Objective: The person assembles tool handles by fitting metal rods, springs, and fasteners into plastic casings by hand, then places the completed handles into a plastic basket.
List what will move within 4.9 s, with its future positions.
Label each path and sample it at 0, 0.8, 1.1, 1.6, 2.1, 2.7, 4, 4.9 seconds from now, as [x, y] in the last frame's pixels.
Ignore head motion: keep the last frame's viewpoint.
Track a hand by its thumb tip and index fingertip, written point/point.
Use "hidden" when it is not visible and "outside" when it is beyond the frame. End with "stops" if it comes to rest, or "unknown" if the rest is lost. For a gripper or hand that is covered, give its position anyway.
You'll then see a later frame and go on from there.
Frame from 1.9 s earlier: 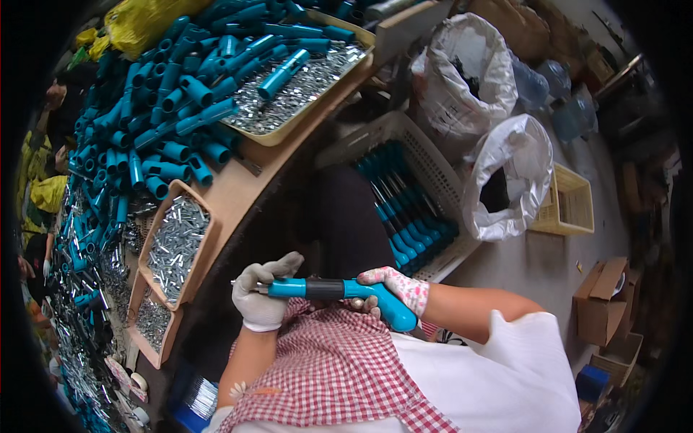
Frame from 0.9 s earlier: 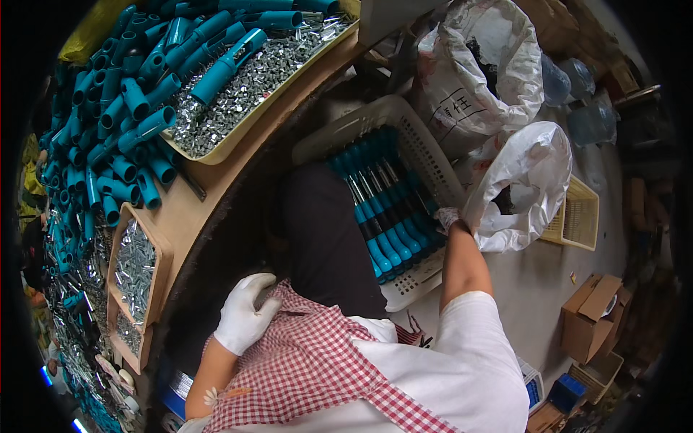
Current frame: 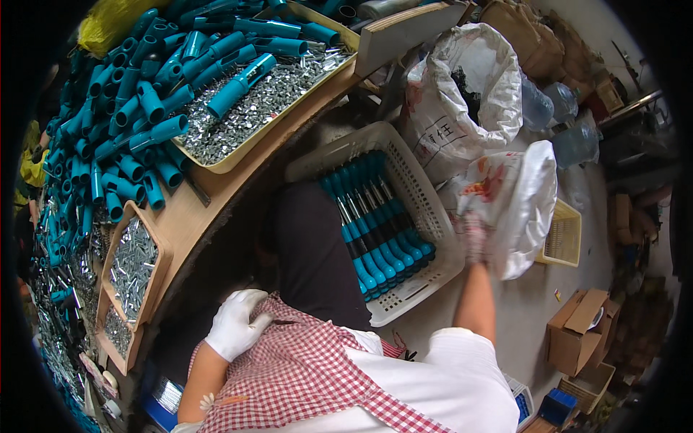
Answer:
white woven sack with red print: [509, 208] [436, 253] stops
shiny metal sleeve: hidden hidden hidden hidden [82, 350] [95, 362] [151, 376] [139, 338]
narrow metal barrel: hidden hidden hidden hidden hidden [34, 269] [155, 368] [148, 326]
left hand: [266, 316]/[262, 296] [210, 336]/[200, 315] [128, 366]/[121, 356] [66, 311]/[66, 317] [89, 354]/[69, 344] [91, 371]/[90, 360] [158, 386]/[118, 343] [109, 368]/[98, 356]
right hand: [458, 225]/[465, 211] [262, 255]/[258, 171] [154, 368]/[117, 317] [64, 313]/[57, 298] [56, 258]/[57, 249] [36, 278]/[36, 277] [172, 396]/[142, 353] [152, 332]/[138, 326]

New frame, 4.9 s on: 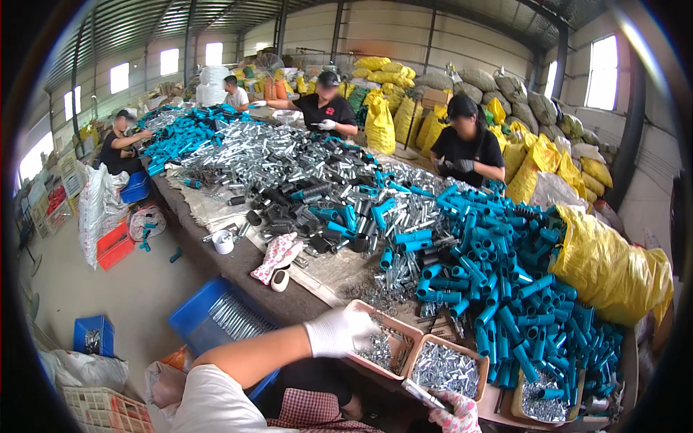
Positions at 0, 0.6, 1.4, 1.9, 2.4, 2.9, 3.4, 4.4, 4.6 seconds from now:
shiny metal sleeve: [419, 393] outside [380, 416] [387, 411] [378, 402] [378, 398] [395, 416] stops
narrow metal barrel: [440, 406] outside [396, 427] [401, 421] [399, 416] [398, 411] outside stops
thin metal rod: hidden hidden hidden hidden hidden [258, 325] [359, 384] [389, 399] [386, 400]
left hand: [369, 344]/[376, 330] outside/[387, 428] [325, 370]/[321, 363] [240, 308]/[238, 304] [240, 304]/[240, 304] [255, 315]/[255, 312] [346, 368]/[347, 357] [390, 396]/[395, 398] [386, 395]/[393, 398]
right hand: [436, 409]/[432, 395] outside/[416, 408] [379, 432]/[388, 419] [391, 423]/[395, 410] [385, 420]/[390, 406] [385, 415]/[393, 399] outside/[409, 421] [415, 432]/[414, 422] outside/[416, 413]

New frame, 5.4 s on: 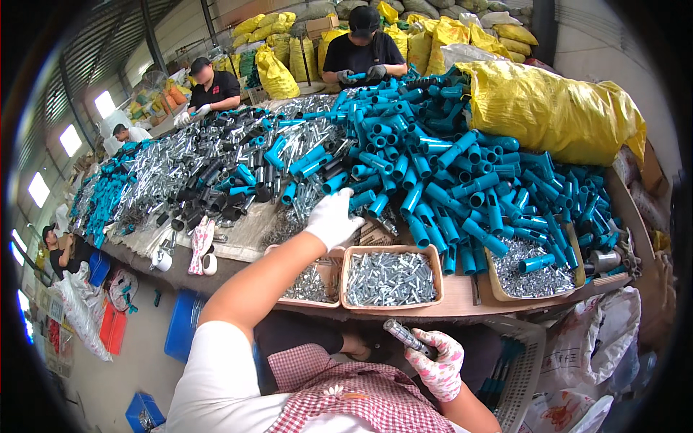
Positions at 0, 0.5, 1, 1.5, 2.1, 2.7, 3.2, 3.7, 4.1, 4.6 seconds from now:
shiny metal sleeve: [401, 332] [401, 323] [362, 349] [368, 364] hidden hidden hidden hidden hidden hidden
narrow metal barrel: [423, 349] [421, 340] [388, 356] [380, 368] hidden hidden hidden hidden hidden hidden
teal slotted tube casing: [358, 201] [351, 250] [316, 325] [334, 356] [358, 358] [373, 339] [365, 335] [372, 341] [376, 347] [359, 357]
small metal fastener: hidden hidden hidden hidden hidden hidden [338, 267] [357, 329] hidden hidden
left hand: [363, 220]/[353, 198] [343, 238]/[337, 219] [304, 313]/[302, 300] [317, 345]/[328, 349] [350, 339]/[357, 347] [315, 290]/[315, 288] [322, 279]/[327, 275] [353, 334]/[349, 326] [362, 347]/[362, 338] [350, 372]/[351, 346]
right hand: [407, 355]/[414, 334] [408, 346]/[416, 326] [380, 363]/[381, 343] [357, 381]/[364, 357] [359, 377]/[359, 351] [377, 360]/[382, 340] [368, 354]/[376, 331] [370, 356]/[377, 329] [370, 362]/[379, 331] [375, 380]/[373, 336]

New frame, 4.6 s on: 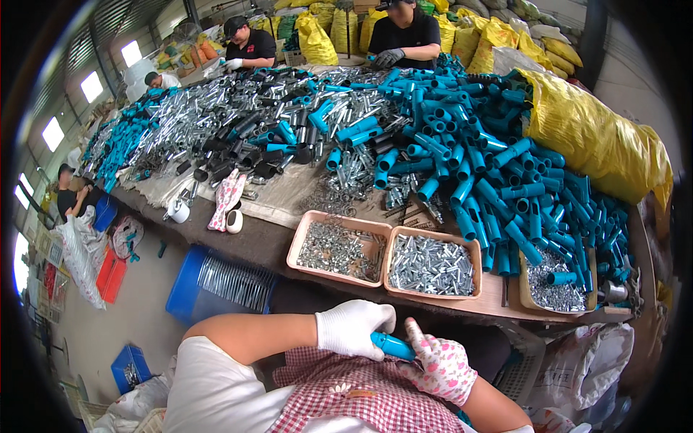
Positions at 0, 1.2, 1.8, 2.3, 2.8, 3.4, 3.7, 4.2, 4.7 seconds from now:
narrow metal barrel: hidden hidden hidden hidden hidden hidden hidden [433, 362] [419, 355]
teal slotted tube casing: [390, 345] [406, 328] [407, 348] [400, 343] [390, 349] [395, 356] [414, 324] [421, 313] [403, 304]
left hand: [380, 360]/[384, 332] [391, 324]/[391, 318] [392, 346]/[397, 338] [389, 337]/[389, 331] [373, 359]/[385, 337] [374, 360]/[388, 344] [379, 284]/[366, 263] [355, 260]/[343, 255] [344, 247]/[341, 247]
right hand: [401, 370]/[407, 325] [411, 347]/[413, 310] [412, 365]/[410, 330] [407, 363]/[406, 325] [398, 365]/[393, 334] [403, 375]/[401, 332] [421, 358]/[423, 318] [433, 340]/[419, 309] [422, 327]/[404, 303]

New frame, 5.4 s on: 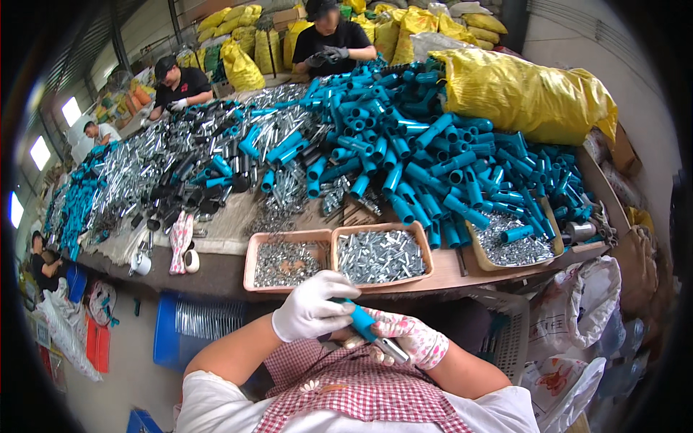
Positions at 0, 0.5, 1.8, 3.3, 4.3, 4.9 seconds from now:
narrow metal barrel: [392, 350] [409, 353] hidden [387, 331] [380, 355] [326, 359]
teal slotted tube casing: [360, 318] [377, 322] [354, 329] [355, 283] [342, 310] [317, 329]
black ribbed grip sleeve: hidden hidden hidden [257, 197] [311, 266] [305, 298]
left hand: [348, 320]/[351, 312] [364, 324]/[373, 311] [346, 340]/[353, 310] [250, 205]/[259, 188] [305, 263]/[312, 246] [295, 276]/[324, 272]
right hand: [378, 323]/[350, 310] [399, 326]/[364, 318] [373, 348]/[356, 322] [382, 298]/[354, 288] [370, 326]/[341, 319] [323, 333]/[308, 340]

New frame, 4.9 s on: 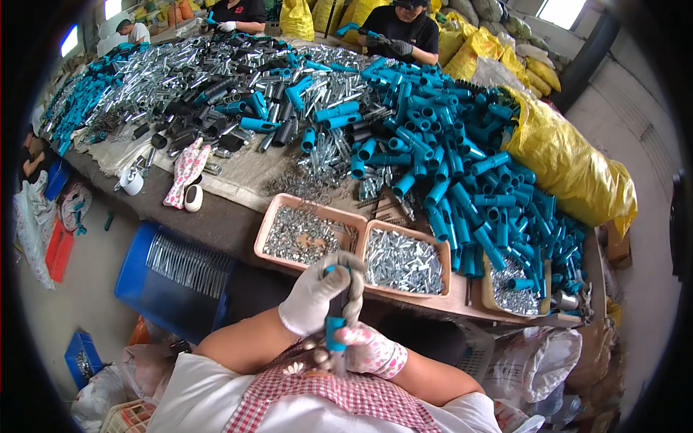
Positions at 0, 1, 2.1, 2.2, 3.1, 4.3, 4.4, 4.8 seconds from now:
teal slotted tube casing: [336, 328] [354, 279] [344, 259] [357, 258] [368, 252] hidden hidden hidden
black ribbed grip sleeve: [338, 294] [340, 286] [334, 265] [346, 264] [352, 260] [360, 325] [362, 311] [369, 318]
teal pistol-grip handle: hidden hidden hidden hidden [480, 230] [405, 333] [408, 342] [422, 332]
left hand: [339, 270]/[362, 270] [352, 304]/[343, 286] [352, 276]/[338, 263] [361, 277]/[348, 264] [355, 271]/[347, 258] [341, 327]/[337, 316] [346, 301]/[341, 294] [343, 305]/[345, 294]
right hand: [339, 332]/[312, 332] [402, 286]/[389, 272] [412, 98]/[421, 82] [431, 110]/[434, 97] [491, 247]/[470, 201] [399, 343]/[387, 324] [406, 327]/[383, 318] [455, 338]/[453, 309]

